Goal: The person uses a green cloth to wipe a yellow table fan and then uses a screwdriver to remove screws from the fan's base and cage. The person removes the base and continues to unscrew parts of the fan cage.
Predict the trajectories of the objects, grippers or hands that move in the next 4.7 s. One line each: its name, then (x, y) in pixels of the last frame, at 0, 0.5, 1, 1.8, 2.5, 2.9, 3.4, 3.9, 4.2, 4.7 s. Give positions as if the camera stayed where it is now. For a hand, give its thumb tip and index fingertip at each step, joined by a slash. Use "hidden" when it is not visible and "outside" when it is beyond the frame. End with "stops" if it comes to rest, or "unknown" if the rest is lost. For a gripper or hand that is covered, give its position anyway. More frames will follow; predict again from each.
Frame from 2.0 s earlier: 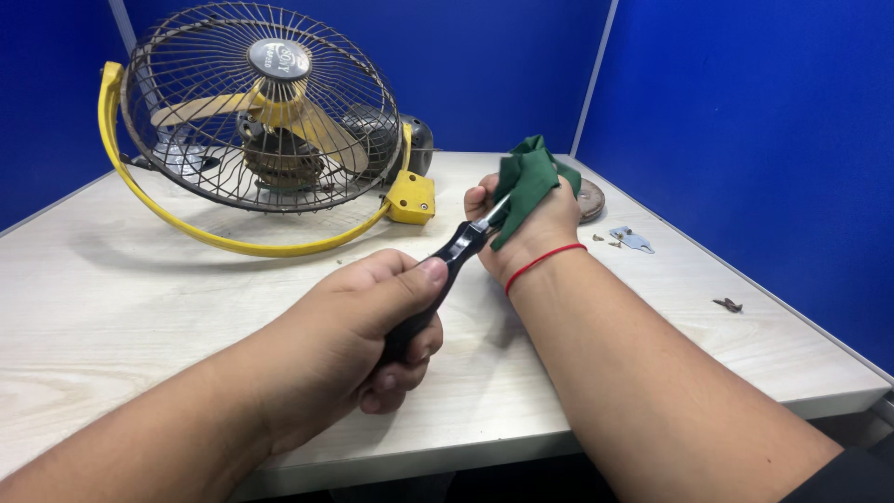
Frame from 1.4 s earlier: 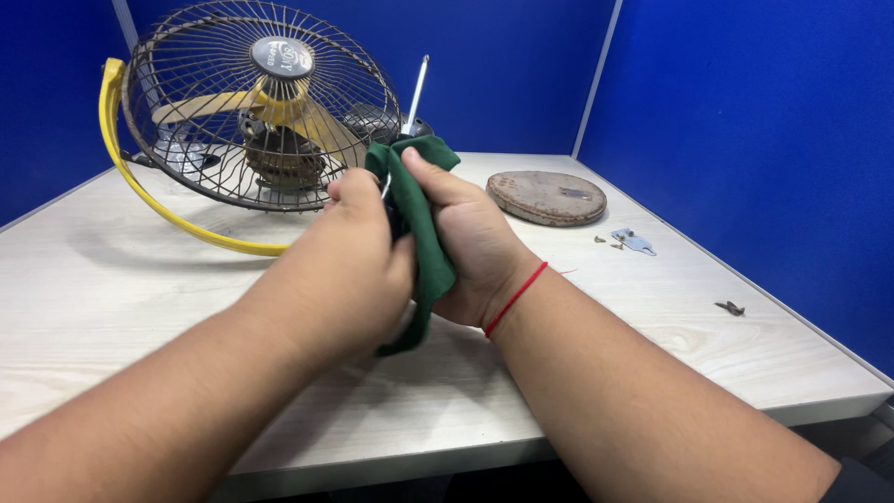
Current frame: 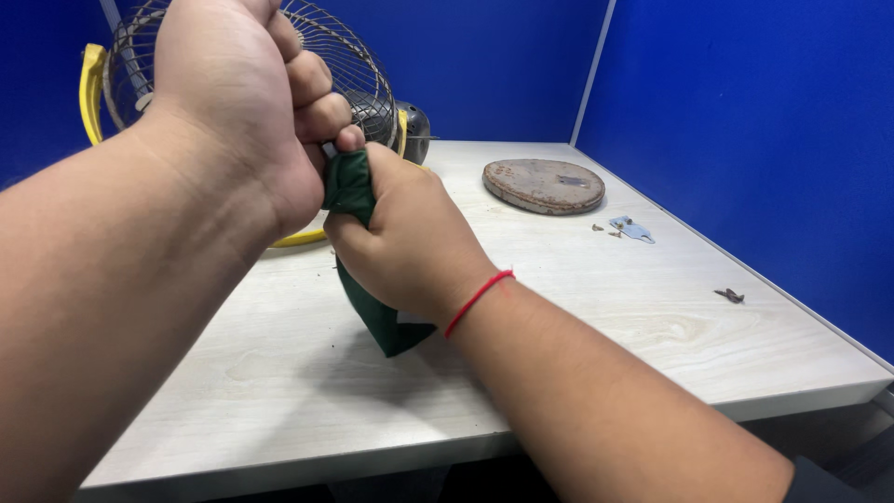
green cloth: (358, 272) (424, 229) (442, 203) (527, 214) (504, 212) (351, 254) (551, 219) stops
black-handled screwdriver: (330, 154) (323, 115) (302, 119) (189, 168) (79, 192) (41, 220) (269, 188) (406, 132) (448, 139) (472, 123)
left hand: outside/(243, 66) outside/(144, 17) outside/(237, 144) (16, 29)/outside (20, 35)/(20, 145) (46, 22)/(67, 125) (9, 36)/(75, 134) (117, 103)/(31, 94) (198, 213)/(136, 182) (172, 200)/(171, 198)
right hand: (342, 222)/(348, 202) (432, 107)/(381, 160) (497, 140)/(447, 158) (526, 191)/(545, 160) (512, 235)/(503, 231) (290, 349)/(295, 298) (401, 152)/(412, 156) (437, 179)/(440, 170) (475, 167)/(479, 166) (533, 142)/(494, 167)

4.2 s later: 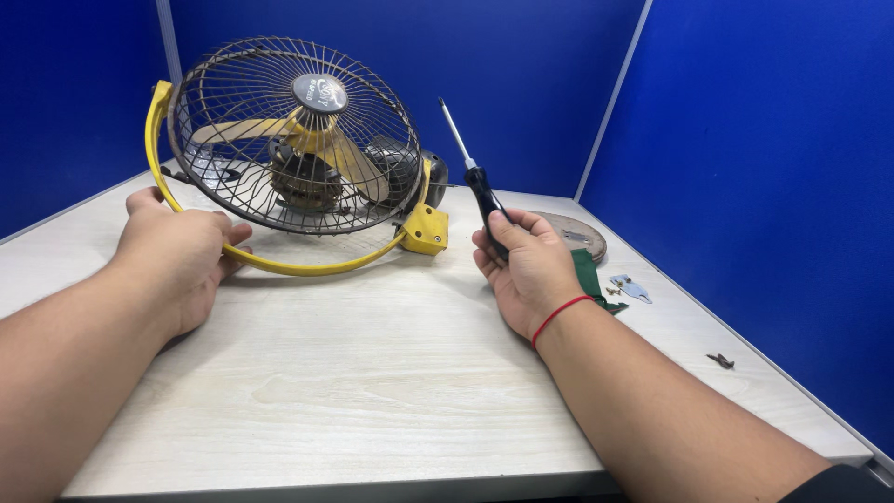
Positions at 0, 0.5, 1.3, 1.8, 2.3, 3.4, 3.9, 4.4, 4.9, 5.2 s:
green cloth: (587, 277) (587, 277) (587, 277) (587, 277) (543, 278) (335, 209) (361, 215) (318, 250) (358, 225) (335, 268)
black-handled screwdriver: (481, 189) (506, 177) (512, 250) (484, 272) (490, 289) stops
left hand: (225, 233)/(168, 198) (202, 219)/(199, 215) (195, 214)/(193, 212) (196, 204)/(193, 209) (174, 176)/(124, 178) (342, 94)/(359, 105) (355, 92)/(341, 62) (333, 65)/(332, 96) (220, 22)/(264, 63) (242, 63)/(277, 97)
right hand: (496, 213)/(499, 212) (554, 195)/(515, 214) (510, 272)/(517, 267) (475, 295)/(491, 287) (576, 285)/(573, 291) (408, 64)/(394, 68) (432, 18)/(423, 54) (351, 108)/(393, 116) (457, 121)/(391, 132) (422, 208)/(343, 198)

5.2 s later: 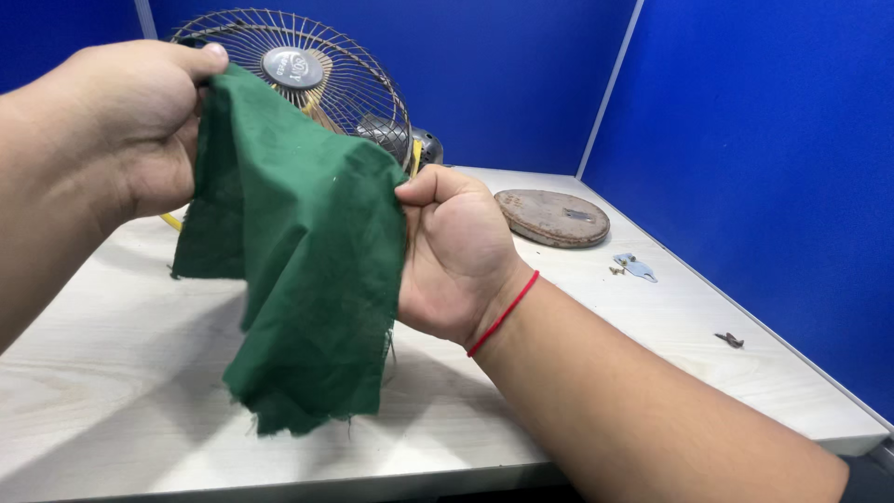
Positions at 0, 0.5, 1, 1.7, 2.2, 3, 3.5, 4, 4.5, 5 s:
green cloth: (307, 245) (377, 194) (450, 173) (464, 205) (438, 189) (464, 202) (442, 216) (388, 250) (404, 155) (494, 156)
left hand: (216, 43)/(256, 79) (373, 36)/(412, 61) (487, 73)/(441, 44) (438, 215)/(514, 117) (399, 200)/(431, 31) (485, 310)/(515, 206) (453, 160)/(367, 152) (384, 188)/(389, 203) (366, 119)/(391, 139) (394, 260)/(398, 203)
right hand: (401, 185)/(319, 176) (388, 119)/(378, 61) (505, 41)/(407, 35) (472, 116)/(398, 143) (488, 135)/(415, 128) (474, 112)/(453, 135) (516, 50)/(384, 97) (424, 172)/(397, 194) (400, 170)/(405, 139) (502, 166)/(497, 136)

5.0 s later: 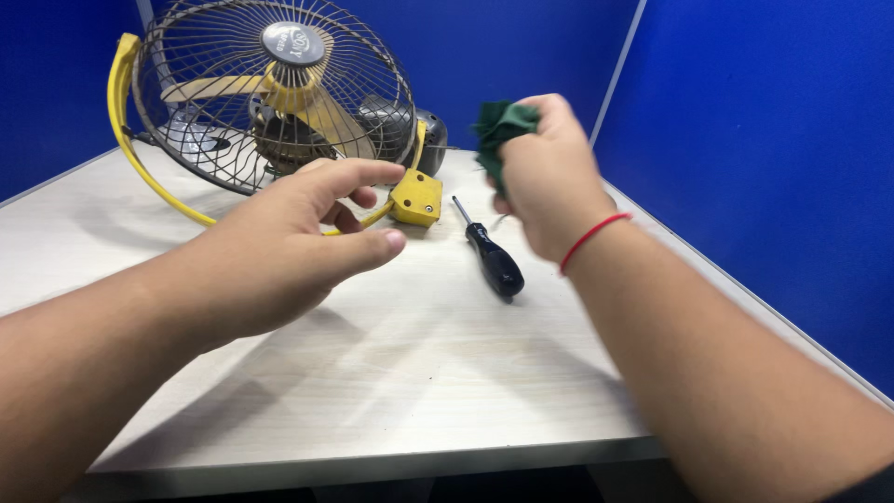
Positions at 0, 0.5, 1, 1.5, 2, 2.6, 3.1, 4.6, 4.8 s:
green cloth: (500, 137) (624, 218) (645, 180) stops
black-handled screwdriver: (487, 249) (487, 249) (487, 249) (532, 159) (506, 157) (501, 160) (498, 161) (447, 112) (441, 111)
left hand: (395, 246)/(399, 186) (281, 268)/(286, 231) (156, 173)/(69, 143) (167, 186)/(176, 187) stops
right hand: (507, 149)/(503, 118) (629, 220)/(657, 191) (467, 253)/(513, 230) (554, 116)/(566, 131) (539, 127)/(547, 146) (535, 128)/(543, 147) (529, 131)/(540, 150) (427, 92)/(460, 44) (452, 79)/(455, 30)

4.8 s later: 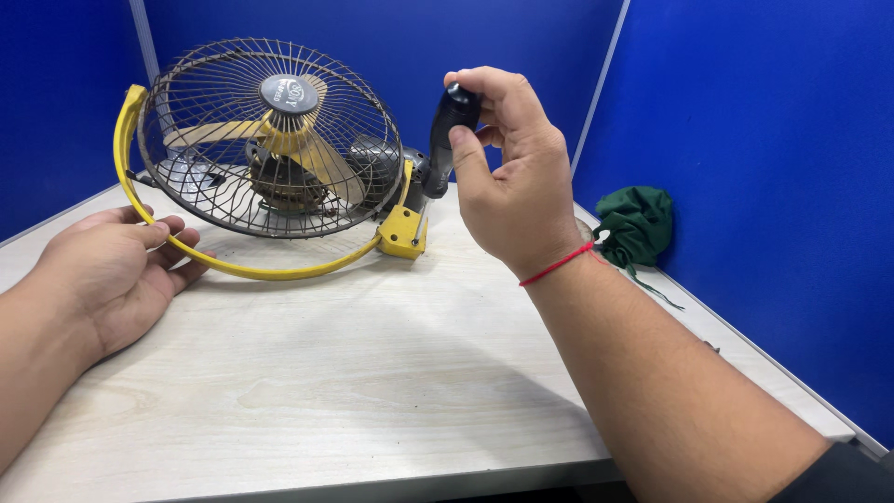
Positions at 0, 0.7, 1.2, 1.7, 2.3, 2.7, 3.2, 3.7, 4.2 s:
black-handled screwdriver: (440, 161) (434, 157) (457, 147) (488, 134) (452, 158) (431, 154) stops
right hand: (448, 127)/(451, 84) (444, 113)/(440, 75) (443, 130)/(459, 83) (493, 97)/(555, 64) (449, 128)/(498, 87) (440, 116)/(451, 74) (443, 99)/(443, 75) (455, 88)/(446, 60) (435, 107)/(452, 79)

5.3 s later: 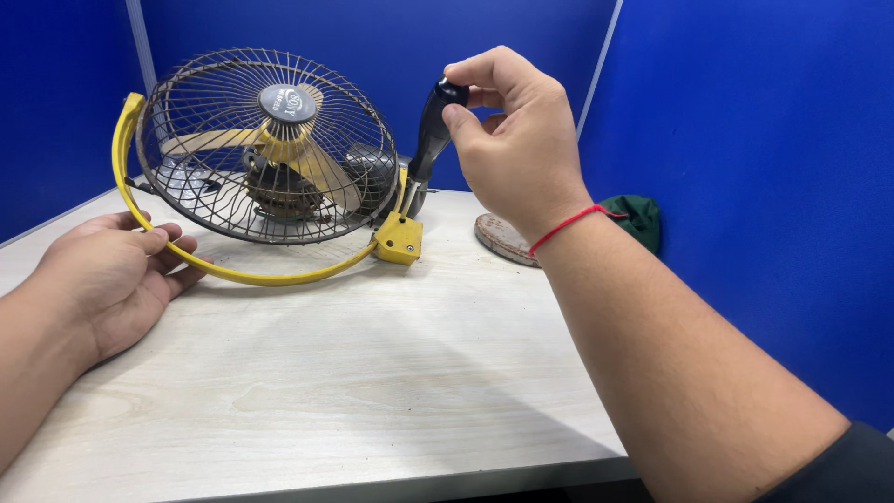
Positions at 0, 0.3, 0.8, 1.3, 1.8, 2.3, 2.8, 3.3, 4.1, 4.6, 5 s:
black-handled screwdriver: (425, 154) (425, 159) (430, 160) (431, 164) (435, 156) (439, 155) (435, 158) (437, 161) (373, 183) (301, 343) (277, 337)
left hand: (156, 228)/(164, 227) (163, 230)/(175, 227) (161, 228)/(171, 225) (153, 229)/(159, 228) (156, 224)/(165, 225) (152, 228)/(159, 228) (154, 229)/(167, 225) (155, 228)/(167, 224) (159, 229)/(166, 223) (173, 234)/(174, 225) (170, 230)/(176, 223)
right hand: (443, 107)/(443, 90) (431, 114)/(464, 80) (438, 109)/(456, 97) (421, 82)/(447, 93) (449, 106)/(448, 104) (468, 139)/(442, 114) (458, 122)/(443, 103) (462, 128)/(437, 95) (416, 134)/(415, 110) (324, 298)/(336, 300) (300, 362)/(282, 331)

